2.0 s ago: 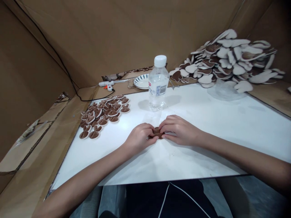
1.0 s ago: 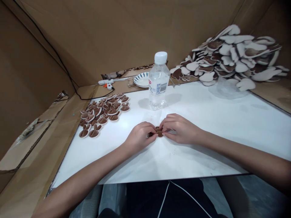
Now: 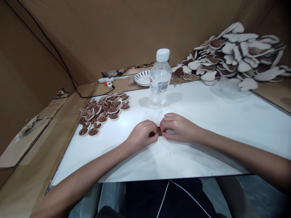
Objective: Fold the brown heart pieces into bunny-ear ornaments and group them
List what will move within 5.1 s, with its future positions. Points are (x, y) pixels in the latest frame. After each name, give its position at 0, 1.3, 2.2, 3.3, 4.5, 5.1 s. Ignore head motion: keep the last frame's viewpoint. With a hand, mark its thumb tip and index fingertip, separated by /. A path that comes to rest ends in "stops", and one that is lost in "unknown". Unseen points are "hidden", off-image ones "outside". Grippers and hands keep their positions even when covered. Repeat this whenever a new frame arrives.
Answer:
left hand: (156, 134)/(155, 137) (155, 134)/(153, 130) (154, 134)/(154, 135) stops
right hand: (164, 132)/(165, 135) (160, 133)/(159, 134) (159, 134)/(157, 133) (159, 132)/(158, 134) stops

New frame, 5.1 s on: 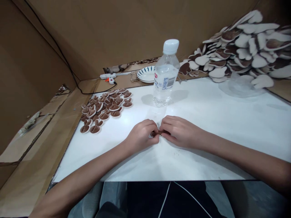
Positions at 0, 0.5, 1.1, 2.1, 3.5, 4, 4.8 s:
brown and white fabric bunny piece: (159, 133) (159, 132) (167, 124) (172, 120) (173, 123) stops
clear plastic water bottle with white cap: (166, 74) (166, 74) (166, 74) (166, 77) (169, 78) (169, 76) (173, 77)
left hand: (156, 134)/(157, 136) (153, 136)/(155, 129) (153, 126)/(155, 119) (165, 102)/(159, 82) (167, 108)/(159, 91) (168, 108)/(160, 97) (166, 108)/(162, 97)
right hand: (162, 133)/(162, 134) (164, 132)/(162, 133) (172, 125)/(169, 127) (176, 121)/(173, 123) (177, 123)/(175, 127) stops

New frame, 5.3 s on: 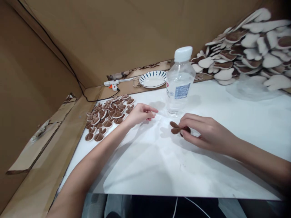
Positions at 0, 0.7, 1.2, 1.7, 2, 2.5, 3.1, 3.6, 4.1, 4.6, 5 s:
brown and white fabric bunny piece: (180, 128) (163, 120) (159, 122) (149, 126) (148, 126) (151, 128) (153, 135) (157, 132) (154, 128) (153, 131) (154, 133)
left hand: (156, 116)/(159, 112) (140, 120)/(140, 119) (138, 133)/(140, 134) (146, 141)/(146, 146) (148, 143)/(149, 148) (146, 134)/(146, 138) (153, 124)/(153, 127) (151, 131)/(151, 137) (145, 131)/(145, 135) (151, 126)/(152, 129) (150, 125)/(152, 128)
right hand: (184, 131)/(181, 133) (166, 119)/(164, 120) (162, 122)/(161, 124) (153, 128)/(152, 132) (152, 127)/(151, 130) (154, 130)/(153, 133) (159, 136)/(157, 139) (156, 131)/(155, 135) (155, 128)/(155, 131) (156, 133)/(156, 134) (156, 135)/(157, 137)

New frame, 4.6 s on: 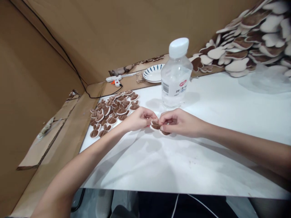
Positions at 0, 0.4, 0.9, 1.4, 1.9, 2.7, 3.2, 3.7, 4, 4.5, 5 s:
left hand: (157, 123)/(159, 125) (156, 121)/(159, 125) (160, 121)/(159, 127) (155, 125)/(153, 132) (157, 124)/(158, 124) (160, 119)/(160, 125) (156, 128)/(159, 129) (153, 128)/(156, 132) (149, 128)/(155, 132) (157, 122)/(158, 127) (157, 119)/(158, 124)
right hand: (163, 130)/(164, 131) (163, 132)/(164, 134) (163, 125)/(162, 128) (162, 122)/(162, 126) (163, 126)/(163, 129) (164, 124)/(163, 129) (162, 123)/(166, 128) (160, 126)/(162, 124) (163, 129)/(161, 128) (162, 132)/(162, 126) (160, 126)/(166, 119)

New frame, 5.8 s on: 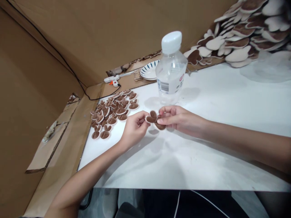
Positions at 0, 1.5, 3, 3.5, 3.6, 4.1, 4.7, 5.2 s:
brown and white fabric bunny piece: (156, 121) (151, 123) (161, 133) (160, 143) (159, 145) (159, 148) (160, 142) (157, 153)
left hand: (154, 120)/(152, 122) (155, 118)/(157, 118) (161, 142)/(165, 122) (161, 134)/(158, 134) (161, 135)/(156, 133) (156, 130)/(156, 129) (160, 136)/(161, 139) (159, 135)/(157, 136)
right hand: (157, 123)/(161, 117) (157, 114)/(165, 120) (166, 130)/(164, 134) (165, 143)/(165, 146) (164, 146)/(164, 148) (164, 148)/(162, 147) (163, 144)/(164, 144) (163, 155)/(160, 154)

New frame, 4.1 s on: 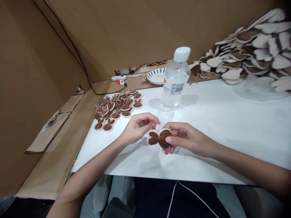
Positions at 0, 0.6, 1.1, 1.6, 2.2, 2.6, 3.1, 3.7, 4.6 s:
brown and white fabric bunny piece: (160, 139) (160, 136) (157, 144) (166, 120) (163, 133) (162, 132) (162, 134) (161, 140) (162, 131)
left hand: (159, 125)/(159, 124) (161, 131)/(161, 134) (161, 129)/(158, 131) (155, 124)/(156, 124) (158, 131)/(160, 130) (154, 132)/(159, 118) (157, 131)/(158, 133) (152, 136)/(163, 123) (155, 130)/(155, 132)
right hand: (164, 138)/(162, 139) (163, 137)/(163, 138) (162, 145)/(160, 145) (169, 124)/(169, 125) (163, 131)/(165, 133) (164, 132)/(164, 134) (168, 133)/(166, 134) (171, 140)/(162, 140) (170, 134)/(167, 133)

